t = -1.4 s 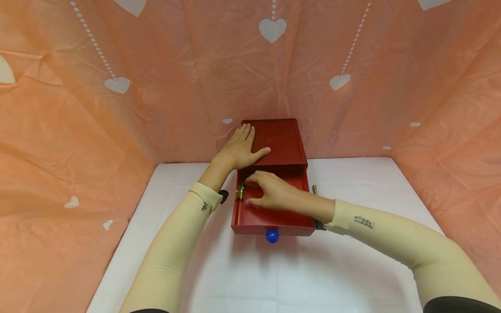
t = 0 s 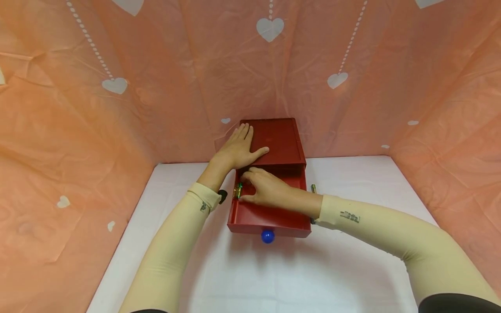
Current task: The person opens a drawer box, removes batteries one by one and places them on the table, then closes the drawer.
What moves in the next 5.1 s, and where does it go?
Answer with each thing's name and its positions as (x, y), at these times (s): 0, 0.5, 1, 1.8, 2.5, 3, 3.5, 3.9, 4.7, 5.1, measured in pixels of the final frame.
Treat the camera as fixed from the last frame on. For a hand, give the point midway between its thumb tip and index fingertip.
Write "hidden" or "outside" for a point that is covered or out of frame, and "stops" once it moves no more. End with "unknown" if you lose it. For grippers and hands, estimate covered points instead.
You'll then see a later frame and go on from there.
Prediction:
green and gold battery: (240, 191) (241, 191) (245, 194) (260, 184) (278, 176) (296, 166) (313, 159) (318, 162) (322, 178) (320, 186)
right hand: (238, 192) (239, 191) (243, 194) (259, 187) (278, 179) (295, 170) (311, 163) (318, 165) (321, 180) (319, 187)

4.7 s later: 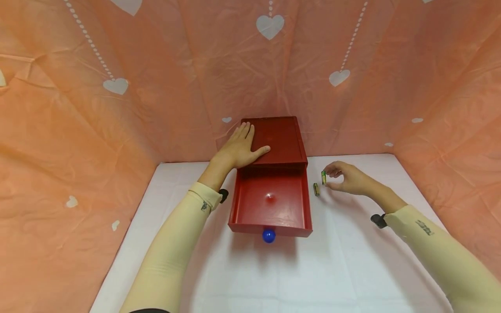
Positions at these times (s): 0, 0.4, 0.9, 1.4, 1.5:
green and gold battery: (324, 177) (323, 185) (321, 188) stops
right hand: (323, 179) (321, 187) (320, 190) stops

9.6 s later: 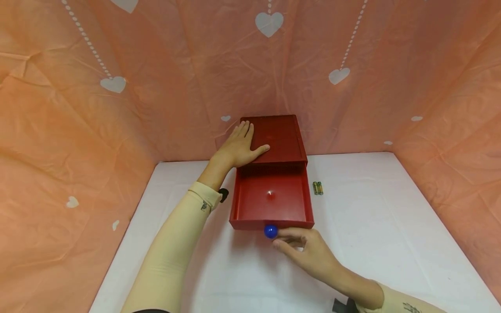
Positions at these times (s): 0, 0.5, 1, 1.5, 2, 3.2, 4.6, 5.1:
red drawer with blue knob: (272, 198) (272, 196) (273, 192) (272, 187) (272, 184) (271, 172) stops
right hand: (269, 241) (270, 234) (271, 225) (271, 215) (271, 206) (268, 183) (270, 179) (273, 188)

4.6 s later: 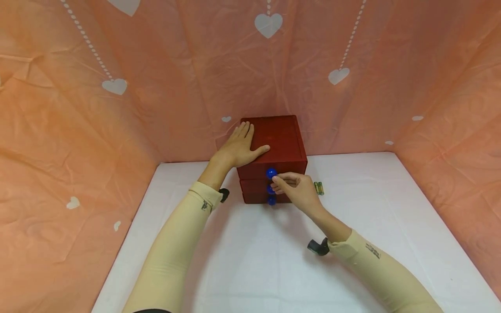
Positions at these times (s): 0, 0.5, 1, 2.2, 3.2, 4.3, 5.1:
right hand: (270, 180) (274, 189) (274, 194) (269, 192) (268, 194) (269, 204) (270, 212)

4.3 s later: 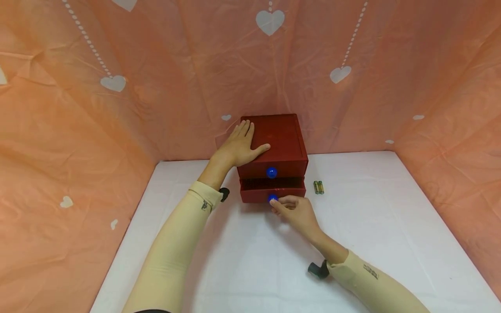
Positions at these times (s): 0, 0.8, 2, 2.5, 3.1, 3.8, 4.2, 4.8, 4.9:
red drawer with blue knob: (272, 191) (273, 194) (273, 197) (273, 198) (274, 201) (274, 203) (274, 205) stops
right hand: (269, 205) (270, 213) (270, 219) (271, 223) (271, 229) (271, 235) (271, 238) (272, 243) (273, 244)

